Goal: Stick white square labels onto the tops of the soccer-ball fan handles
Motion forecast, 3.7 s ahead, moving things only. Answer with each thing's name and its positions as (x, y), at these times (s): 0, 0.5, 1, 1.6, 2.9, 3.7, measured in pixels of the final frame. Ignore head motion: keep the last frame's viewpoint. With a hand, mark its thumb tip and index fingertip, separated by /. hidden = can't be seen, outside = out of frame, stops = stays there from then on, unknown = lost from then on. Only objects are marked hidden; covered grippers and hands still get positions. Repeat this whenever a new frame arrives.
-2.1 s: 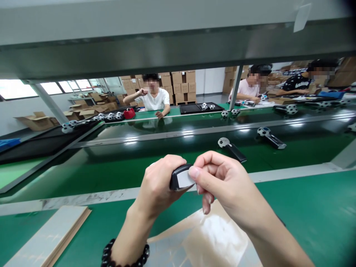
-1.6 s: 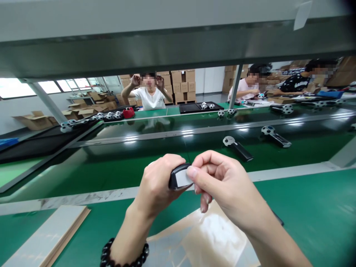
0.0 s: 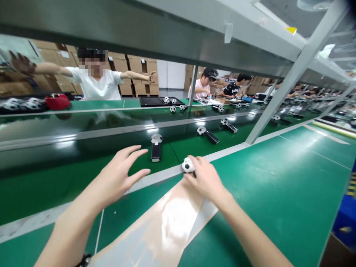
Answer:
soccer-ball fan with black handle: (190, 167) (175, 169) (132, 148) (137, 160) (134, 177) (133, 180)
white square label: hidden hidden hidden (162, 232) (132, 179) (133, 181)
left hand: (149, 169)/(147, 151) (171, 175)/(172, 166) (150, 152)/(138, 149) (148, 163)/(135, 156) (137, 177)/(137, 168) (145, 184)/(137, 168)
right hand: (186, 175)/(187, 162) (187, 189)/(182, 183) outside (154, 232)/(170, 230) (129, 175)/(145, 174) (144, 154)/(149, 167)

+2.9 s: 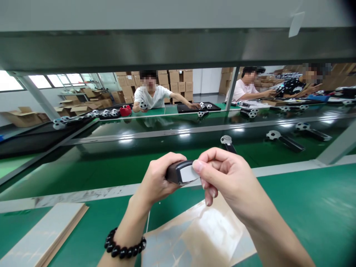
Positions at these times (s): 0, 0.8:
left hand: (184, 174)/(186, 165) (193, 181)/(187, 165)
right hand: (187, 170)/(199, 172) (200, 154)/(202, 166)

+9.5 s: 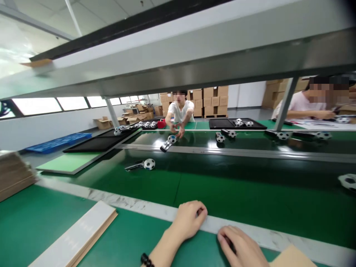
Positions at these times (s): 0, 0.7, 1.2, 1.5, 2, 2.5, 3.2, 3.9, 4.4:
soccer-ball fan with black handle: (141, 165) (135, 196) (137, 193) (162, 190) (186, 192) (196, 198) (211, 218) stops
white square label: hidden hidden hidden hidden hidden outside (220, 226) stops
left hand: (203, 212)/(206, 217) (142, 178)/(137, 174) (146, 175)/(133, 167) (166, 177)/(159, 162) (199, 175)/(181, 159) (212, 201)/(207, 188) (225, 227)/(229, 211) stops
right hand: (221, 236)/(217, 245) (218, 233)/(215, 243) (243, 231)/(237, 241) outside outside outside (224, 214)/(233, 228) (223, 216)/(231, 227) (220, 216)/(229, 227)

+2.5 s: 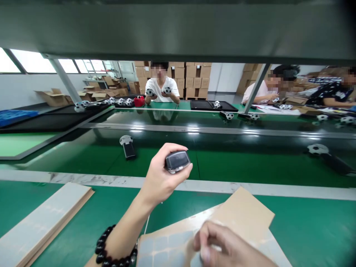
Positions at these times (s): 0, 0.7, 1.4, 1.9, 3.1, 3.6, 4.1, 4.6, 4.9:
soccer-ball fan with black handle: (177, 162) (190, 176) (191, 176) (190, 176) (201, 179) (222, 156) stops
soccer-ball fan with black handle: (128, 147) (128, 147) (128, 147) (128, 147) (128, 147) (181, 148) (157, 142) (177, 149) (192, 165)
white square label: (196, 260) (198, 178) (197, 178) (196, 178) (199, 166) hidden hidden hidden hidden
white square label: hidden hidden hidden hidden hidden hidden hidden (181, 264) (214, 188)
left hand: (190, 164)/(187, 154) (200, 181)/(205, 168) (201, 180)/(204, 169) (201, 180)/(204, 168) (209, 177)/(190, 137) (180, 159)/(189, 152) (149, 128)/(152, 131) (191, 151)/(183, 140) (206, 173)/(205, 161)
right hand: (196, 248)/(205, 252) (202, 170)/(207, 178) (200, 171)/(206, 178) (198, 171)/(204, 178) (201, 171)/(195, 163) (212, 191)/(207, 187) (186, 265)/(180, 264) (190, 266)/(193, 265) (214, 179)/(222, 191)

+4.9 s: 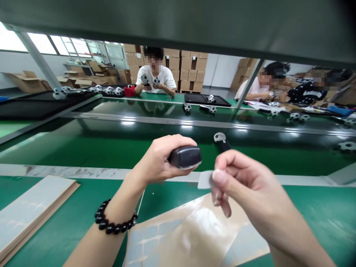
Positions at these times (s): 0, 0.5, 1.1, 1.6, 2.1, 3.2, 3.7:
soccer-ball fan with black handle: (184, 157) (203, 163) (203, 165) (203, 165) stops
white square label: (206, 179) (202, 169) (205, 170) (204, 170) (204, 170) (203, 170) (195, 171)
left hand: (198, 165)/(197, 153) (203, 172)/(206, 160) (204, 173)/(206, 162) (203, 174)/(207, 163) (204, 174)/(205, 163) (206, 175)/(207, 162) (206, 179)/(206, 163)
right hand: (206, 170)/(213, 182) (199, 168)/(212, 168) (201, 169)/(213, 169) (201, 171)/(214, 170) (200, 171)/(215, 170) (199, 172)/(214, 171) (197, 161)/(204, 153)

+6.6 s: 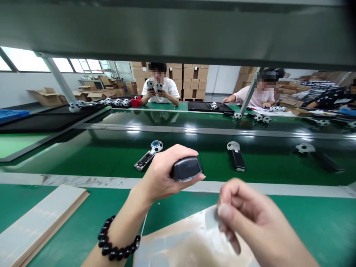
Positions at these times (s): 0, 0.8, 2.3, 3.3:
soccer-ball fan with black handle: (186, 168) (191, 174) (194, 178) (194, 176)
white square label: (211, 217) (201, 179) (199, 179) (191, 177)
left hand: (206, 180)/(198, 161) (209, 183)/(203, 166) (212, 188)/(208, 170) (210, 196)/(204, 168)
right hand: (207, 193)/(218, 206) (200, 165)/(209, 180) (195, 171)/(210, 179) (193, 162)/(189, 164)

